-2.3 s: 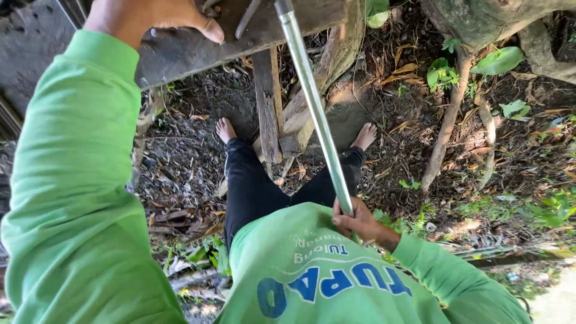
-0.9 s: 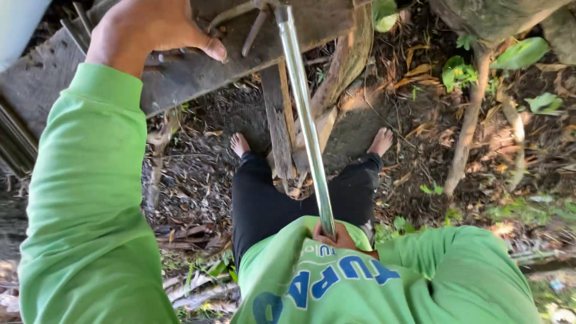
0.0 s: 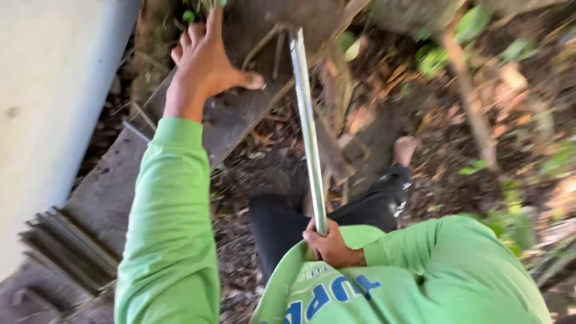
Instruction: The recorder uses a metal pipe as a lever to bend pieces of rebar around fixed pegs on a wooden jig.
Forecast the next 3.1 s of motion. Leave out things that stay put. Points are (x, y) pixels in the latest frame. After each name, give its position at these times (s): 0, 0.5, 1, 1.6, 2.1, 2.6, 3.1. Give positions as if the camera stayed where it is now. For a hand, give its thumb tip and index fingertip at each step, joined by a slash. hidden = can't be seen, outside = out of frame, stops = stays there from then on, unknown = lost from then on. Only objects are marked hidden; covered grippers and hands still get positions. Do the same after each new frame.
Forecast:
shiny metal pipe: (310, 140) (248, 150) (267, 168) (279, 172) (283, 173) (278, 158) (271, 173)
bent rebar piece: (263, 41) (263, 41) (263, 41) (164, 52) (163, 53) hidden hidden
left hand: (257, 76)/outside (264, 175)/(248, 142) (285, 199)/(263, 178) (292, 196)/(273, 178) (298, 196)/(278, 178) (293, 192)/(274, 174) (287, 193)/(270, 178)
right hand: (305, 234)/(310, 237) (279, 240)/(271, 229) (289, 123)/(292, 121) (191, 52)/(190, 56) (176, 35)/(175, 38) (112, 107)/(124, 103) (80, 82)/(80, 80)

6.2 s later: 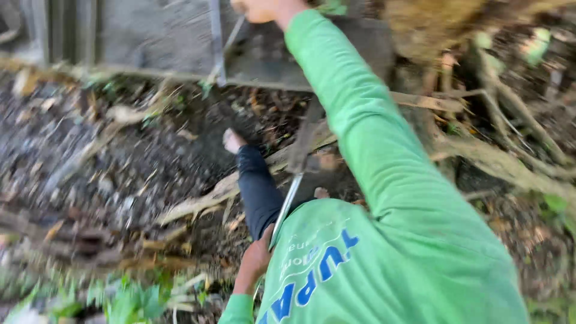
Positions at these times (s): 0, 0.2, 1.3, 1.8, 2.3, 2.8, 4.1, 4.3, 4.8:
shiny metal pipe: (280, 221) (262, 214) (265, 234) (264, 237) (261, 248) (338, 167) (379, 141) (386, 120) (408, 84)
short brown rebar piece: (230, 41) (187, 29) hidden hidden hidden (309, 56) (292, 31) (292, 31) (286, 34)
left hand: (278, 246)/(270, 224) (266, 248)/(252, 221) (267, 246)/(259, 223) (267, 248)/(259, 225) (259, 271)/(253, 239) (315, 198)/(316, 171) (278, 30)/(280, 34) (278, 31)/(279, 35) (273, 32)/(278, 34)
right hand: (241, 11)/(232, 9) (203, 10)/(205, 4) (379, 55)/(378, 65) unknown

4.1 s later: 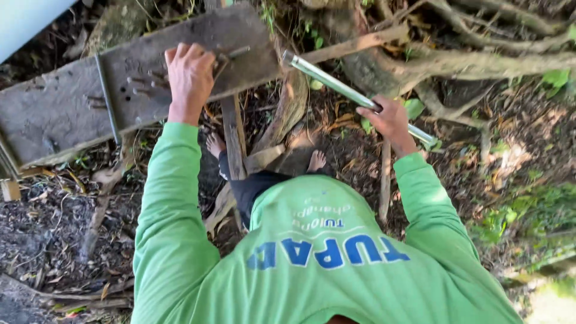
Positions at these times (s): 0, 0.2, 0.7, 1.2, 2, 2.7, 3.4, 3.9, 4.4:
shiny metal pipe: (360, 99) (357, 75) (360, 30) (340, 4) (332, 36) (307, 51) (296, 36) (330, 28) (304, 46)
short brown rebar piece: (214, 60) (215, 59) (214, 63) (212, 60) (208, 60) (200, 62) (197, 60) (200, 55) (198, 72)
left hand: (207, 61)/(211, 63) (208, 61)/(211, 63) (206, 63)/(212, 61) (206, 62)/(211, 60) (198, 66)/(205, 60) (185, 71)/(191, 66) (186, 67)/(188, 60) (166, 57)/(147, 22) (168, 87)/(140, 30)
right hand: (361, 107)/(373, 103) (358, 83)/(372, 81) (358, 41)/(366, 32) (351, 12)/outside (329, 49)/(333, 32) (318, 64)/(321, 54) (370, 29)/(373, 28) (387, 29)/(397, 22) (375, 44)/(380, 43)

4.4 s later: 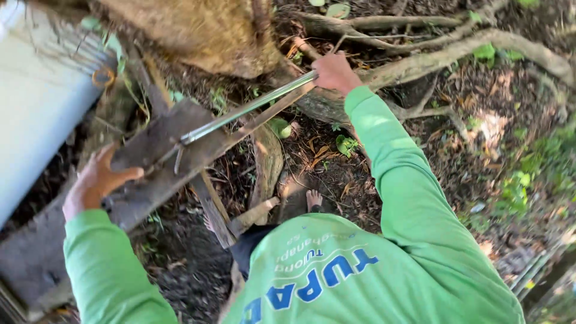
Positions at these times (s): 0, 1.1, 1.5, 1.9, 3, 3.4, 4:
shiny metal pipe: (257, 103) (243, 112) (243, 111) (241, 112) stops
short brown rebar piece: (165, 157) (156, 169) (155, 171) (151, 171) stops
left hand: (144, 177)/(113, 139) (145, 192)/(113, 149) (145, 193)/(113, 150) (141, 193)/(109, 150) stops
right hand: (318, 81)/(321, 79) (302, 87)/(306, 81) (301, 87)/(304, 82) (302, 85)/(304, 85) (299, 90)/(300, 91) stops

